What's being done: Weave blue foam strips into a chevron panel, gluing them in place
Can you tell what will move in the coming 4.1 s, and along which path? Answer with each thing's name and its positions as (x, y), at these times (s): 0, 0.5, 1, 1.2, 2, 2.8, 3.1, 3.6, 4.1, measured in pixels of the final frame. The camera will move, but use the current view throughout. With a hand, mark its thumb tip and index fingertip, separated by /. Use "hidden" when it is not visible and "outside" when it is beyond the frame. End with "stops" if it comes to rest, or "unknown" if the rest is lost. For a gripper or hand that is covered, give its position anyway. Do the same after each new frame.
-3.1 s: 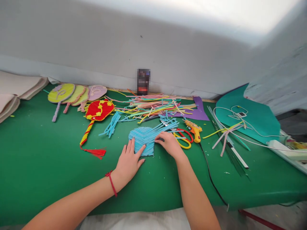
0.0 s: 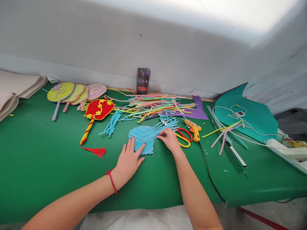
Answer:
blue chevron panel: (143, 139) (144, 138) (144, 139) (144, 138) (143, 139) (149, 152) (145, 153) (141, 133) (143, 136)
yellow hot glue gun: (194, 128) (194, 128) (194, 128) (194, 128) (194, 127) (196, 120) (192, 120) (195, 117) (167, 120)
long blue strip: (162, 132) (169, 139) (167, 140) (167, 140) (167, 140) (173, 145) (174, 166) (164, 121) (159, 135)
left hand: (143, 157)/(145, 144) (142, 152)/(143, 139) (143, 147)/(145, 134) (146, 151)/(148, 138) (133, 132)/(129, 130) (144, 150)/(146, 141) (143, 146)/(143, 144) (135, 132)/(135, 127) (137, 133)/(137, 127)
right hand: (157, 135)/(160, 137) (177, 129)/(179, 131) unknown

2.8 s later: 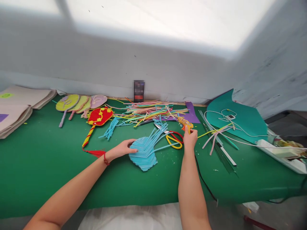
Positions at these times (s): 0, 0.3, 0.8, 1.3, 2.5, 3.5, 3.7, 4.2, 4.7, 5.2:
blue chevron panel: (143, 153) (139, 154) (136, 136) stops
yellow hot glue gun: (186, 124) (182, 124) (182, 120) (158, 124) (144, 135) (144, 136) (145, 135) (149, 134) (151, 134) (154, 133)
long blue strip: (166, 147) (166, 166) (157, 125) (152, 138) hidden hidden (158, 149) stops
left hand: (138, 150)/(140, 143) (137, 147)/(138, 145) (131, 135)/(131, 131) (132, 136)/(133, 131) (131, 135)/(135, 134) stops
right hand: (187, 127)/(189, 130) (184, 125)/(185, 129) (176, 125)/(185, 127) (152, 131)/(158, 130) (146, 143)/(150, 135) (147, 144)/(149, 138) (148, 144)/(150, 138) (152, 143)/(153, 137) (155, 142)/(156, 137) (158, 142)/(159, 135)

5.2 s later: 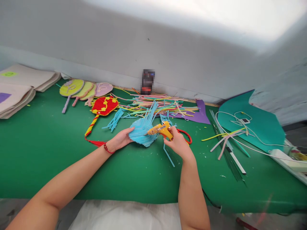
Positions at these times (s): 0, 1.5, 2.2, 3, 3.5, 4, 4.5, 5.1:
yellow hot glue gun: (162, 130) (167, 129) (169, 128) (171, 127) (172, 126) (173, 127) (192, 124) (192, 129)
right hand: (164, 139)/(166, 132) (169, 138)/(171, 133) (171, 137)/(173, 132) (173, 136)/(175, 132) (174, 135)/(176, 131) (174, 135)/(176, 131) (184, 129)/(193, 129) (170, 127)/(169, 131)

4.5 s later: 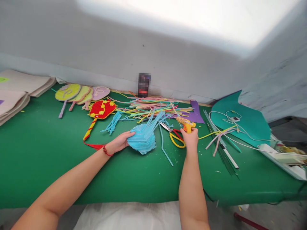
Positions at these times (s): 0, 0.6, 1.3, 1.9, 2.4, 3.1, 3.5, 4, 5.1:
long blue strip: (162, 147) (162, 147) (174, 148) (191, 130) (172, 125) (162, 128) (161, 129) (160, 130) (159, 132)
left hand: (136, 133)/(140, 133) (137, 132)/(141, 131) (133, 132)/(137, 128) (134, 131)/(138, 127) (129, 125)/(131, 122) (148, 155)/(147, 139) (147, 158)/(145, 141) (145, 156)/(140, 141) (144, 156)/(143, 142)
right hand: (181, 129)/(189, 129) (168, 128)/(166, 131) (168, 135)/(170, 137) (194, 125)/(194, 128) (163, 127)/(164, 128) (152, 132)/(153, 134) (152, 133)/(154, 135) (151, 134)/(155, 137) (153, 135)/(155, 138)

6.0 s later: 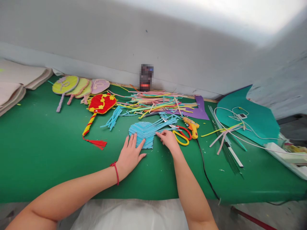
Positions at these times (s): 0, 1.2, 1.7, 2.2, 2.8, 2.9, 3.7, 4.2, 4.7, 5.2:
blue chevron panel: hidden (142, 134) (143, 133) (143, 134) (144, 135) (143, 134) (145, 130) stops
long blue strip: (162, 128) (160, 127) (160, 126) (160, 126) (163, 126) (164, 126) (169, 125) (172, 128) (175, 130) (173, 131)
right hand: (156, 132)/(160, 138) (157, 133)/(156, 133) (156, 132)/(155, 133) (156, 132)/(156, 133) (159, 128)/(158, 129) (159, 128)/(158, 129) (166, 123)/(164, 124) (158, 125)/(156, 129) (158, 125)/(156, 123) (155, 126)/(154, 125)

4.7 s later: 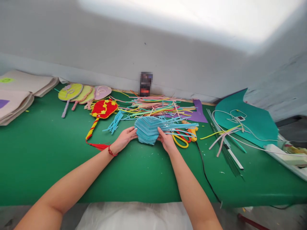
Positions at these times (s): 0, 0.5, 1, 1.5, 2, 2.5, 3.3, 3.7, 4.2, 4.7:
blue chevron panel: (147, 130) (146, 131) (145, 132) (145, 133) (144, 134) stops
long blue strip: (174, 133) (172, 134) (172, 133) (171, 135) (171, 136) (170, 137) (170, 137) (168, 139) (170, 134) (171, 135)
left hand: (138, 129)/(141, 129) (138, 129)/(140, 130) (138, 130)/(141, 131) (138, 129)/(140, 131) (134, 127)/(138, 130) (135, 127)/(138, 128) (142, 135)/(143, 131) stops
right hand: (157, 128)/(156, 127) (155, 129)/(154, 128) (155, 129)/(154, 130) (154, 131)/(152, 132) (152, 133)/(153, 134) (151, 133)/(152, 136) (151, 131)/(152, 131) (149, 136)/(149, 136) (153, 133)/(151, 134) (153, 131)/(153, 134)

